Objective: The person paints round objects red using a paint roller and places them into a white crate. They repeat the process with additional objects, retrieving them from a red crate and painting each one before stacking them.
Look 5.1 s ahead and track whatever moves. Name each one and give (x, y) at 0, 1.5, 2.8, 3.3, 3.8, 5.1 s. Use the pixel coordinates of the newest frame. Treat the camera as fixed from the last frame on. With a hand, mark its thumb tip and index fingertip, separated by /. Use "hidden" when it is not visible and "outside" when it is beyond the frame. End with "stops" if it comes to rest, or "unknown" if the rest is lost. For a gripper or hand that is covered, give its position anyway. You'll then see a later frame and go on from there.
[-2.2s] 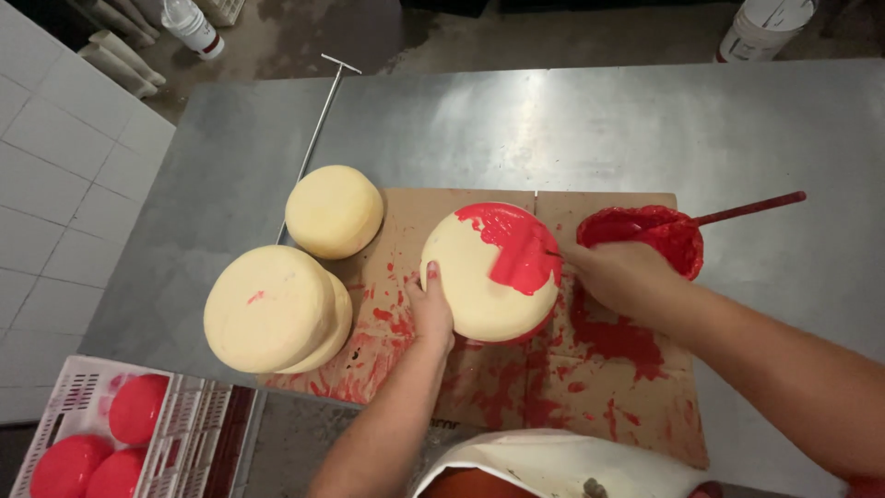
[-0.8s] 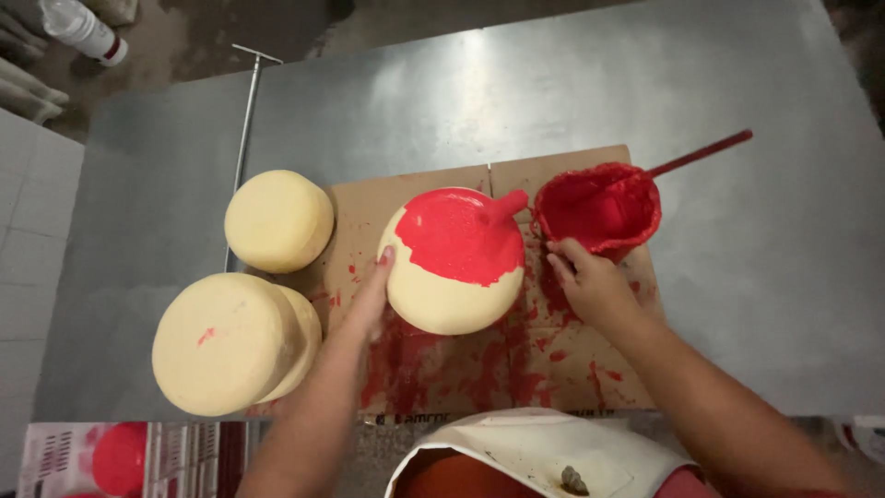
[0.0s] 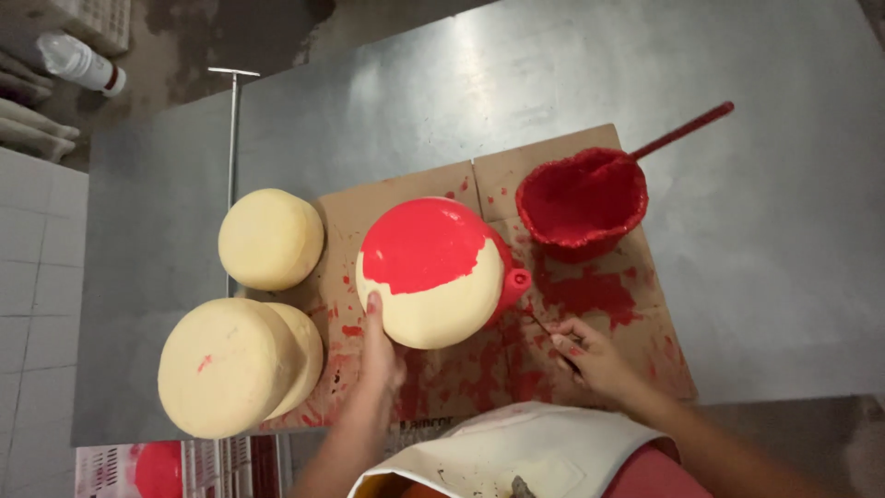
small red paint roller: (516, 288) (424, 251) (512, 275) (515, 256) (515, 252) (519, 274)
left hand: (372, 277)/(396, 284) (374, 307)/(394, 304) (389, 302)/(387, 299) (386, 298)/(389, 302) (384, 296)/(393, 299) (391, 301)/(405, 304)
right hand: (555, 335)/(553, 333) (467, 262)/(458, 254) (535, 312)/(533, 318) (522, 300)/(525, 331) (531, 305)/(523, 299) (568, 312)/(594, 321)

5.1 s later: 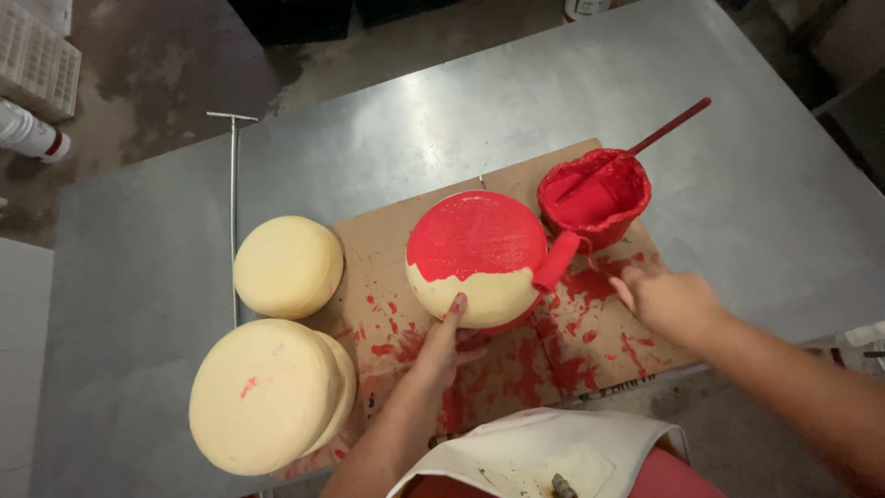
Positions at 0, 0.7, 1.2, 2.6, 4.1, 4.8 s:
small red paint roller: (559, 261) (536, 233) (547, 278) (536, 239) (439, 239) (518, 211)
left hand: (462, 288)/(457, 302) (442, 295)/(432, 304) (433, 288)/(433, 298) (466, 301)/(483, 310) (468, 312)/(477, 319) (488, 377)/(487, 376)
right hand: (614, 286)/(635, 293) (576, 265)/(574, 275) (581, 320)/(569, 316) (557, 277)/(563, 303) (495, 240)/(507, 240) (570, 237)/(580, 251)

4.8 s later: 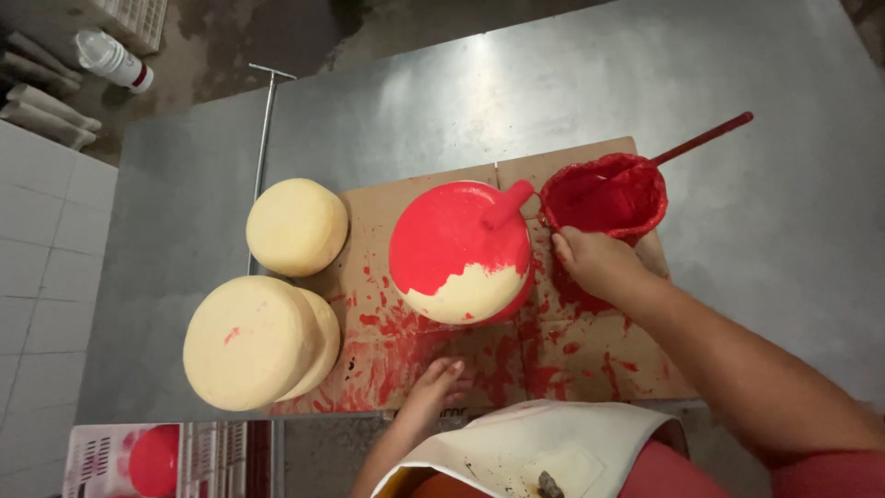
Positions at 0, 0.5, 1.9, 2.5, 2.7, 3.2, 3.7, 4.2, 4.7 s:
small red paint roller: (512, 206) (523, 212) (537, 258) (621, 269) (658, 235) (608, 197) (595, 208) (642, 175) (628, 191)
left hand: (458, 366)/(461, 364) (440, 374)/(445, 376) (426, 321)/(435, 310) (427, 301)/(437, 299) (426, 303)/(434, 295) (466, 307)/(466, 294) (458, 345)/(456, 333) (466, 370)/(461, 355) (473, 373)/(469, 361)
right hand: (560, 242)/(571, 259) (551, 257)/(556, 278) (561, 302)/(553, 315) (647, 328)/(637, 322) (680, 303)/(670, 292) (659, 206)/(655, 207) (644, 212)/(643, 216) (683, 226)/(678, 228) (662, 243)/(648, 247)

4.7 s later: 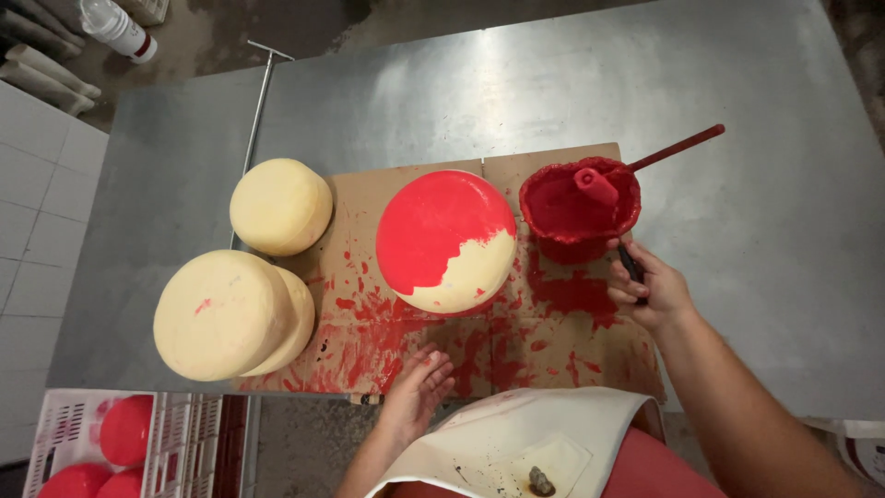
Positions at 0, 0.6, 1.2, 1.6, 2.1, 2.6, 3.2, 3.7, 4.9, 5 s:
small red paint roller: (599, 190) (541, 251) (496, 234) (510, 256) (517, 282) (526, 270) (412, 312) (489, 324) (511, 308) (533, 299)
left hand: (435, 357)/(434, 346) (428, 359)/(431, 350) (393, 367)/(399, 359) (386, 367)/(396, 358) (372, 360)/(390, 355) (376, 365)/(394, 362) (355, 381)/(377, 375) (331, 386)/(351, 382) (248, 314)/(226, 288) (253, 314)/(228, 287)
right hand: (627, 243)/(613, 246) (580, 296)/(564, 316) (541, 274)/(539, 282) (554, 295)/(550, 312) (532, 326)/(520, 340) (523, 317)/(518, 343) (440, 351)/(439, 374) (499, 366)/(496, 389) (543, 367)/(541, 351) (554, 357)/(561, 352)

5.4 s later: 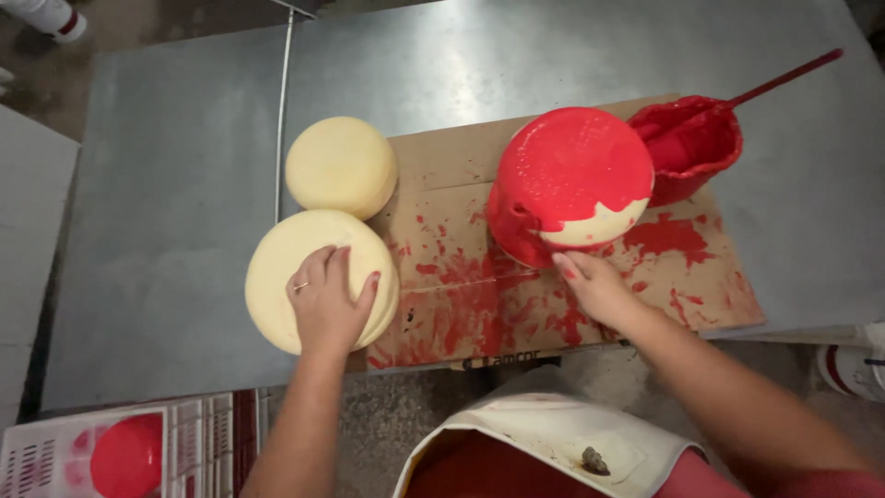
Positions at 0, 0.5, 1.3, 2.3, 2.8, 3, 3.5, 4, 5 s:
small red paint roller: (523, 232) (639, 234) (633, 229) (644, 222) (633, 235) (655, 184) (622, 233) (628, 236) (587, 210)
right hand: (562, 264)/(557, 268) (684, 271)/(702, 302) (667, 278)/(681, 298) (658, 275)/(655, 287) (637, 281)/(622, 314) (654, 236)/(638, 270) (625, 288)/(617, 303) (633, 287)/(622, 286) (616, 275)/(628, 273)

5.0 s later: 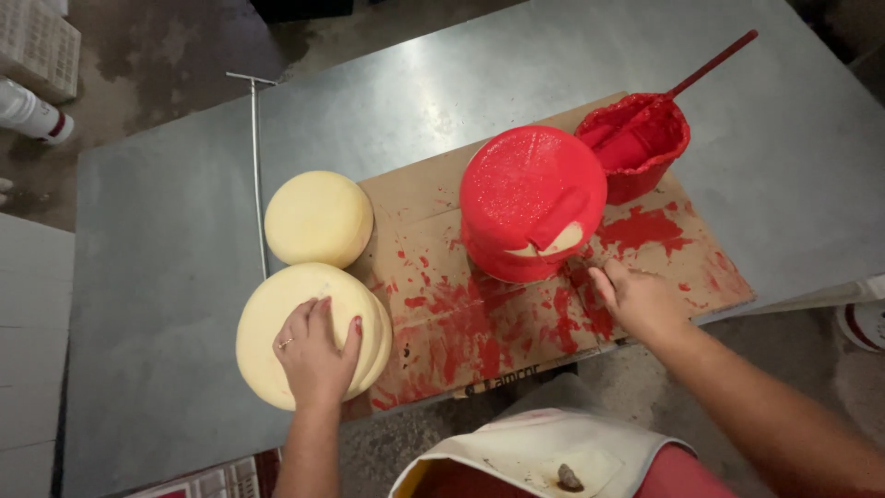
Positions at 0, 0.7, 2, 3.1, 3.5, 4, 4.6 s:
small red paint roller: (557, 223) (561, 271) (517, 266) (501, 279) (502, 270) (550, 250) (500, 203)
right hand: (597, 281)/(609, 276) (609, 302)/(632, 306) (559, 293)/(583, 307) (534, 309)/(540, 319) (533, 303)/(548, 311) (617, 307)/(616, 297) (567, 211)/(555, 196)

